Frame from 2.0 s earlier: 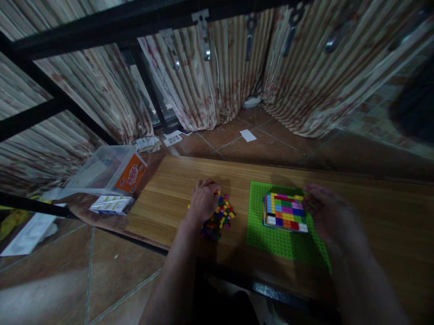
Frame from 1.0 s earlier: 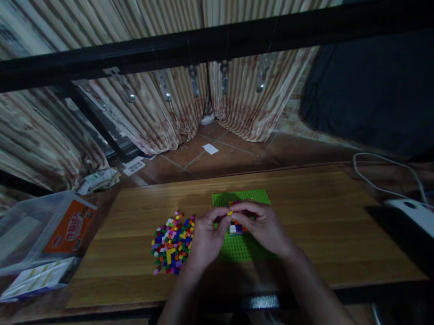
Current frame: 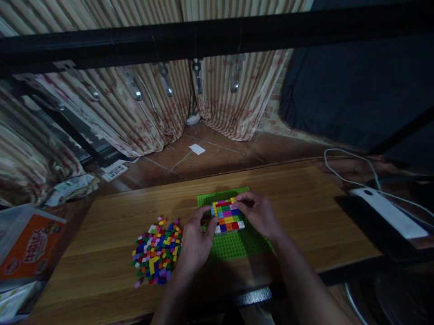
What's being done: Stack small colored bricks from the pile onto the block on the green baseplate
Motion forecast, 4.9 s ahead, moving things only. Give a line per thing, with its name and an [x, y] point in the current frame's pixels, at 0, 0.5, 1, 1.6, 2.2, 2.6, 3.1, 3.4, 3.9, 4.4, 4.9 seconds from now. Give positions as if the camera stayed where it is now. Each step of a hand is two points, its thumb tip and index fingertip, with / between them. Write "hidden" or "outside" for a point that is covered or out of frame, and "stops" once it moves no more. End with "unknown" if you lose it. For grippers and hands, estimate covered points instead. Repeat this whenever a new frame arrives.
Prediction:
left hand: [216, 218]/[213, 208] [217, 218]/[214, 208] [217, 219]/[215, 209] [217, 219]/[215, 209] [217, 219]/[215, 210] [217, 220]/[215, 211] [170, 211]/[172, 206] [152, 217]/[152, 211] [127, 223]/[128, 217] [132, 223]/[134, 217] [151, 217]/[153, 212]
right hand: [235, 203]/[235, 203] [236, 198]/[237, 197] [232, 197]/[230, 199] [231, 198]/[231, 199] [231, 199]/[230, 200] [231, 200]/[231, 200] [240, 203]/[236, 205] [191, 252]/[183, 254] [173, 279]/[170, 279] [162, 285]/[159, 286] [174, 254]/[168, 252]

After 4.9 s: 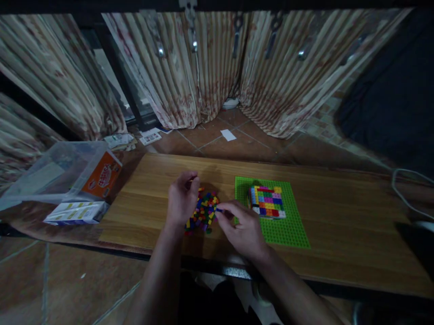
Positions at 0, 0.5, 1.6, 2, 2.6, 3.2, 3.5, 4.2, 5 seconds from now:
dark blue brick: [218, 209] [293, 192] [280, 193] stops
left hand: [200, 178]/[199, 175] [243, 194]/[246, 189] [253, 196]/[255, 193] [253, 196]/[255, 193] [253, 197]/[255, 193] [240, 187]/[243, 184] [201, 170]/[202, 168] [170, 169]/[173, 169] [191, 191]/[197, 187]
right hand: [220, 214]/[215, 211] [296, 187]/[294, 189] [283, 189]/[281, 195] [281, 189]/[278, 196] [279, 187]/[275, 188] [317, 182]/[298, 185] [259, 216]/[251, 213] [204, 231]/[202, 228] [211, 221]/[206, 219]

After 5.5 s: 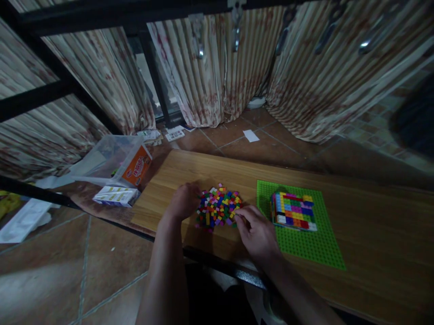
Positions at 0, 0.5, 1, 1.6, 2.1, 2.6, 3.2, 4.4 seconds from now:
left hand: [197, 201]/[202, 197] [204, 202]/[205, 199] [209, 198]/[210, 199] [230, 192]/[231, 192] [228, 188]/[229, 192] [223, 189]/[229, 189] [231, 186]/[227, 191] unknown
right hand: [238, 216]/[233, 216] [238, 217]/[232, 218] [240, 215]/[234, 216] [246, 219]/[238, 220] [249, 220]/[241, 222] [250, 221]/[242, 222] stops

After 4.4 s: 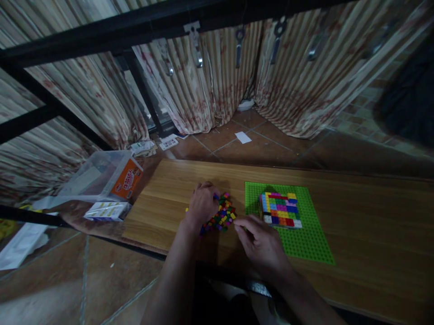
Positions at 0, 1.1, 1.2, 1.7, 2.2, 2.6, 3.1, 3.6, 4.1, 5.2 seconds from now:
blue brick: hidden [272, 211] [278, 216] [295, 202] stops
right hand: [239, 227]/[231, 228] [279, 227]/[270, 223] [285, 226]/[277, 226] [303, 206]/[299, 204] [296, 202]/[299, 201] [296, 201]/[300, 203] [319, 201]/[323, 205] [225, 236]/[220, 237] [219, 228]/[221, 230] [220, 222]/[218, 225]

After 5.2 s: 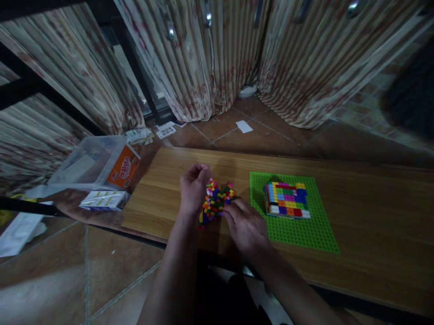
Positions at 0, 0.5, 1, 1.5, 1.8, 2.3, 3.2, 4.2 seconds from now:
dark purple brick: [222, 211] [221, 208] [318, 196] [304, 196] [303, 196] [306, 196] [303, 197] [300, 198]
left hand: [211, 167]/[211, 172] [213, 168]/[212, 171] [265, 189]/[264, 186] [273, 193]/[274, 190] [275, 195]/[276, 193] [273, 195]/[275, 194] [273, 197]/[273, 195] [195, 164]/[197, 169]
right hand: [225, 211]/[223, 215] [227, 210]/[222, 213] [325, 197]/[319, 196] [310, 198]/[306, 197] [305, 197]/[305, 195] [309, 193]/[309, 194] [303, 191]/[304, 194] [214, 223]/[212, 222]

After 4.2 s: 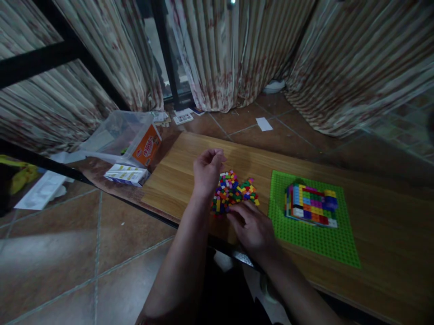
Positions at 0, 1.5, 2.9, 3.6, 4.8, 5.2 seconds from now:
small dark brick: hidden [238, 195] [332, 199] [331, 201] [331, 205] [331, 205]
left hand: [224, 152]/[224, 157] [228, 153]/[225, 154] [299, 196]/[299, 198] [298, 199]/[298, 200] [287, 187]/[288, 188] [253, 161]/[253, 164]
right hand: [231, 213]/[228, 212] [244, 200]/[236, 196] [337, 196]/[338, 203] [334, 200]/[335, 200] [398, 195]/[384, 207] [296, 209]/[290, 212]

